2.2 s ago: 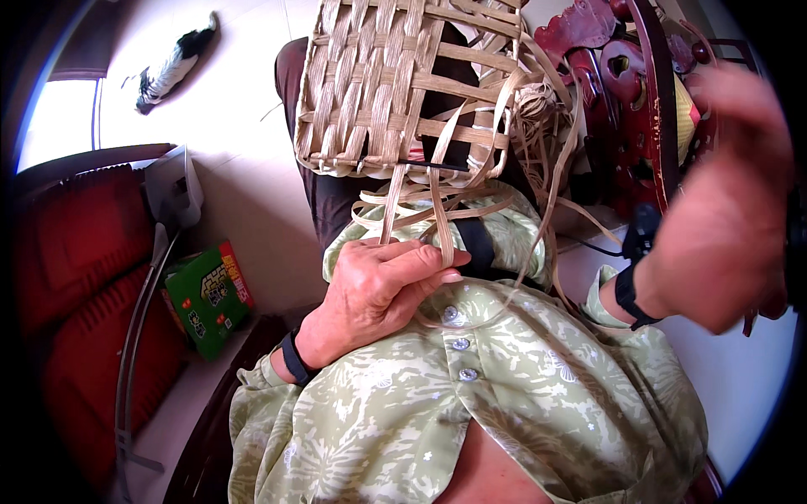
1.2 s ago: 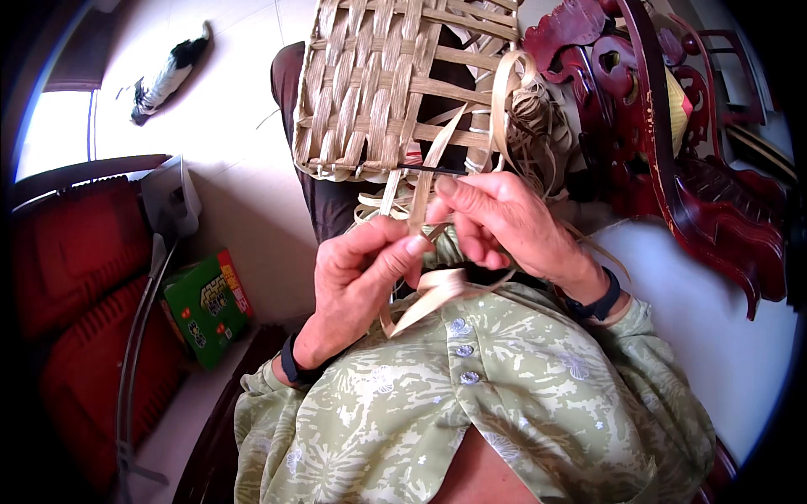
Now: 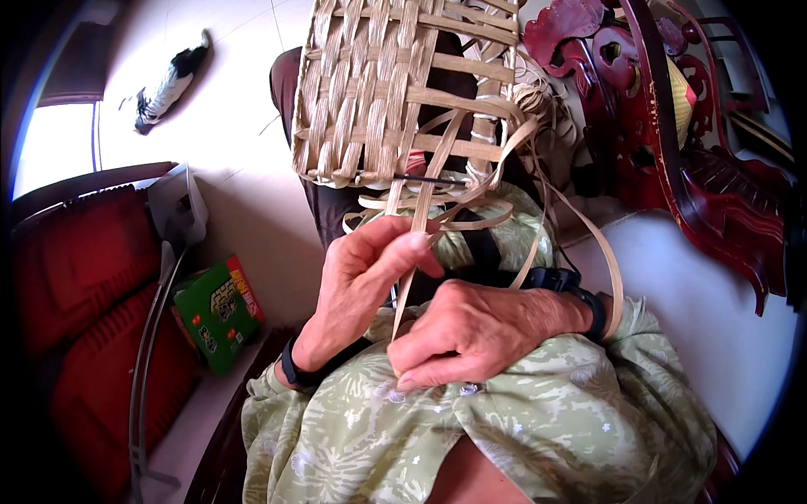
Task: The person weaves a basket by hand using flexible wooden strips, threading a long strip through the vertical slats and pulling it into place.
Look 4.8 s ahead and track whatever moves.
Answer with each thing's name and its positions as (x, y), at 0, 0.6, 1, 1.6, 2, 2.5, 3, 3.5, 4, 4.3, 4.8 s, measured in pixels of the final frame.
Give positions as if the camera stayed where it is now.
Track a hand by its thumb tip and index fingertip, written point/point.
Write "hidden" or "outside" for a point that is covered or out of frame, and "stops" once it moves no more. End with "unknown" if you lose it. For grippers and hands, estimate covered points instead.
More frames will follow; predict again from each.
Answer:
partly woven tan basket: (406, 91) (405, 94) (402, 90) (404, 91) (408, 81) (410, 86) (415, 83) (427, 65) (444, 63) (443, 63) (461, 52)
long flat tan weaving strip: (415, 246) (407, 241) (422, 236) (415, 235) (396, 211) (407, 236) (424, 240) (411, 194) (434, 173) (420, 169) (420, 169)
left hand: (405, 228)/(426, 234) (395, 226)/(420, 237) (409, 264)/(418, 260) (405, 264)/(416, 259) (392, 226)/(407, 225) (384, 221)/(405, 227) (388, 243)/(406, 251) (421, 209)/(431, 203) (428, 217)/(435, 224) (413, 204)/(420, 214) (412, 207)/(417, 220)
right hand: (408, 356)/(431, 355) (410, 304)/(421, 306) (424, 193)/(420, 228) (427, 196)/(418, 229) (401, 310)/(416, 322) (396, 317)/(417, 325) (420, 208)/(424, 234) (462, 220)/(464, 197) (558, 104)/(565, 111) (654, 124)/(648, 132) (533, 113)/(523, 115)

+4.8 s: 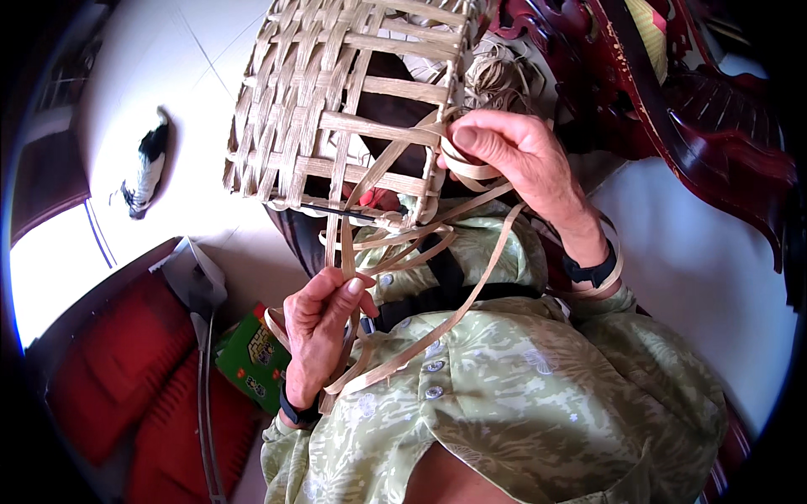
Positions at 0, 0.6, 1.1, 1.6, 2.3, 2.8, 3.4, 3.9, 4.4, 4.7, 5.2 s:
partly woven tan basket: (351, 103) (354, 104) (355, 127) (360, 122) (369, 112) (359, 116) (350, 135) (359, 118) (363, 113) (359, 112) (355, 112)
long flat tan weaving strip: (348, 249) (375, 147) (420, 163) (483, 146) (488, 134) (363, 252) (356, 271) (350, 281) (332, 263) (364, 290) (361, 284)
left hand: (357, 279)/(369, 284) (321, 251)/(331, 190) (348, 249)/(344, 242) (348, 261)/(346, 254) (375, 257)/(377, 249) (362, 298)/(357, 286) (315, 284)/(364, 294) (346, 325)/(356, 315) (326, 288)/(339, 293) (341, 318)/(356, 316) (347, 314)/(359, 310)
right hand: (449, 145)/(445, 144) (459, 139)/(452, 142) (494, 152)/(503, 145) (644, 83)/(639, 73) outside (486, 72)/(474, 54) (331, 373)/(332, 364) (368, 230)/(372, 258) (339, 350)/(373, 348) (340, 263)/(346, 284) (361, 233)/(365, 253)

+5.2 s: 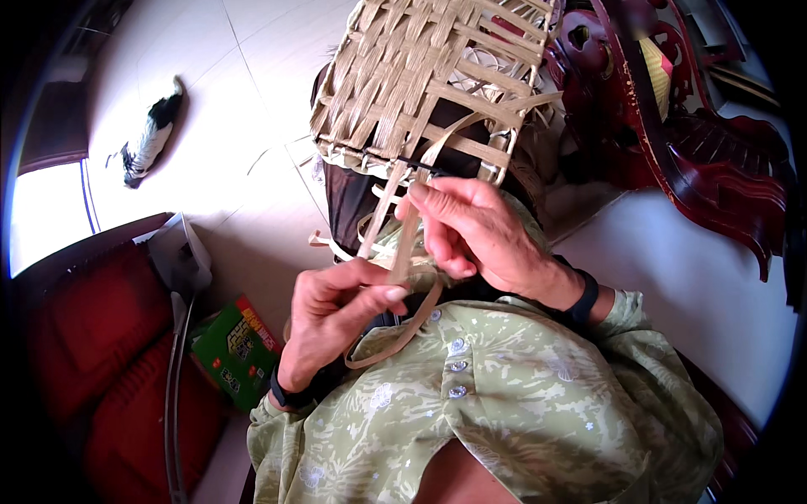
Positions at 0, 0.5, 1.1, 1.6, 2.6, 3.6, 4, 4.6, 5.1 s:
partly woven tan basket: (434, 82) (434, 97) (431, 95) (421, 87) (422, 92) (404, 87) (358, 83) (288, 117) (277, 138)
long flat tan weaving strip: (405, 249) (372, 230) (378, 233) (392, 188) (391, 237) (455, 198) (438, 214) (398, 225) (380, 198)
left hand: (386, 280)/(396, 279) (366, 256)/(379, 257) (391, 286)/(398, 282) (298, 169)/(308, 156) (382, 181)/(378, 157) (384, 181)/(359, 153) (391, 225)/(364, 210) (333, 250)/(301, 226) (370, 216)/(364, 200)
right hand: (416, 195)/(409, 221) (409, 268)/(428, 292) (410, 181)/(386, 207) (389, 186)/(391, 215) (381, 198)/(391, 227) (434, 229)/(449, 212) (478, 251)/(459, 230) (451, 252)/(429, 243) (420, 199)/(413, 188)

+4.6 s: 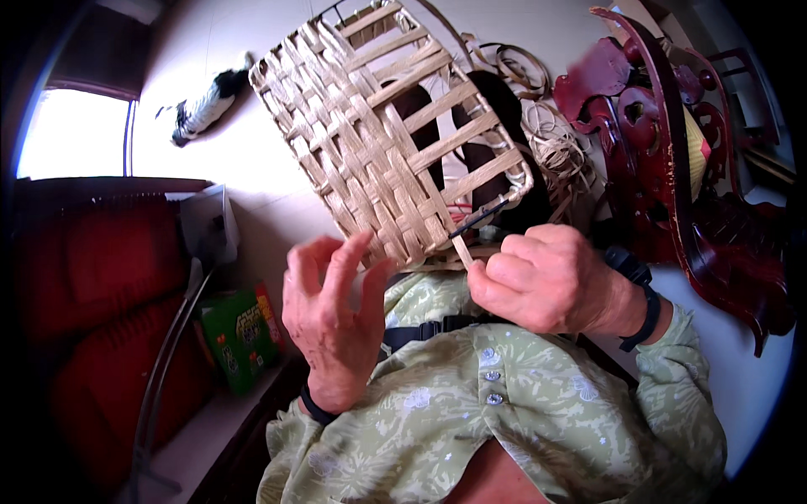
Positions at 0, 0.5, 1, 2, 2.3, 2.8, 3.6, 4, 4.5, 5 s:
partly woven tan basket: (388, 132) (373, 148) (360, 157) (375, 165) (385, 166) (386, 160) (381, 154) (384, 145) (378, 154) (379, 164)
long flat tan weaving strip: (464, 255) (459, 228) (444, 246) (454, 199) (465, 196) (492, 221) (518, 257) (466, 193) (481, 243) (490, 254)
left hand: (396, 263)/(376, 234) (434, 240)/(436, 225) (426, 236)/(430, 212) (445, 243)/(453, 223) (440, 243)/(451, 222) (437, 233)/(438, 220) (434, 210)/(432, 201) (448, 214)/(444, 203) (437, 233)/(436, 206) (453, 243)/(456, 229)
right hand: (502, 287)/(488, 276) (493, 238)/(489, 227) (474, 260)/(470, 247) (450, 180)/(454, 164) (515, 106)/(515, 96) (485, 265)/(483, 242) (563, 163)/(552, 130) (472, 223)/(461, 198) (508, 258)/(524, 256) (503, 280)/(522, 284)

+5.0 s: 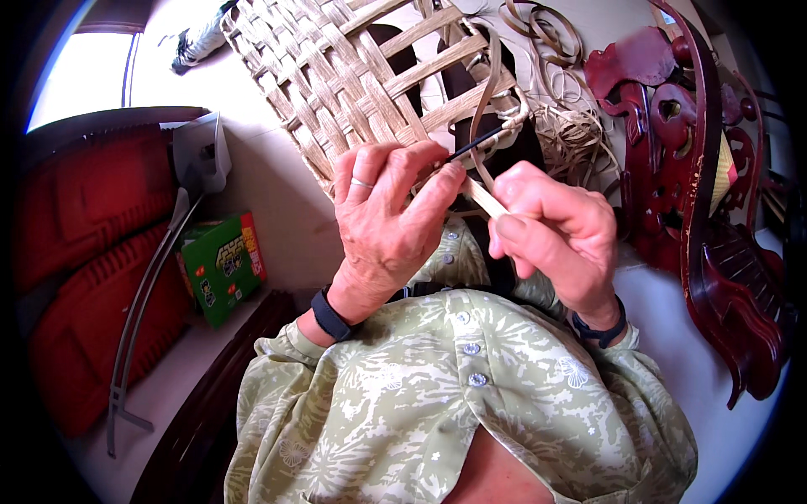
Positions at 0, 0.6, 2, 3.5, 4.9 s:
partly woven tan basket: (372, 82) (374, 74) (372, 59) (387, 65) (379, 82)
long flat tan weaving strip: (485, 202) (517, 218) (489, 210) (475, 208) (491, 217)
left hand: (445, 184)/(451, 167) (450, 171)/(459, 152) (460, 173)/(468, 158) (458, 173)/(465, 157) (458, 172)/(463, 153)
right hand: (496, 232)/(517, 243) (626, 196)/(615, 201) (502, 178)/(511, 182) (465, 180)/(476, 177) (647, 151)/(652, 143)

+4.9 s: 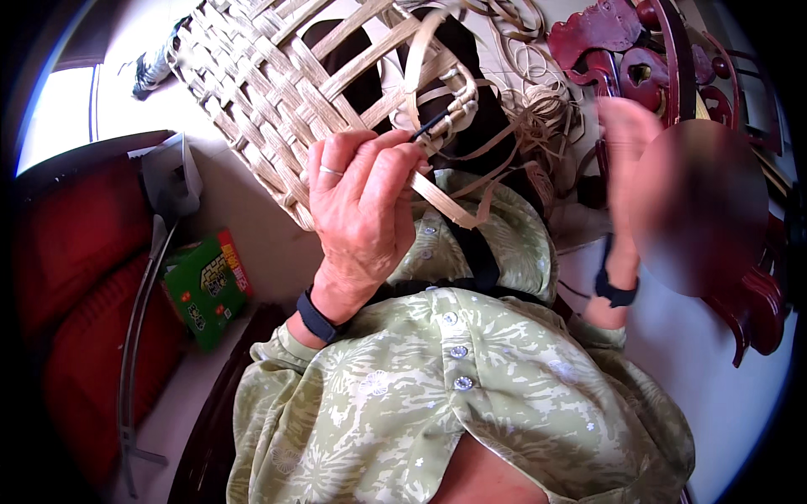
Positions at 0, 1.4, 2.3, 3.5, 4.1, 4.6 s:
partly woven tan basket: (315, 94) (320, 83) (318, 94) (320, 86) (328, 86) (332, 81)
long flat tan weaving strip: (454, 212) (541, 172) (534, 180) (540, 194) (493, 148) (425, 206)
left hand: (412, 172)/(413, 153) (407, 182)/(413, 164) (412, 173)/(416, 159) (406, 167)/(413, 160) (381, 180)/(404, 154) (395, 170)/(410, 155)
right hand: (614, 119)/(619, 110) (740, 193)/(734, 195) (710, 182)/(712, 185) (746, 180)/(750, 185) (490, 167)/(523, 156) (432, 182)/(457, 167)

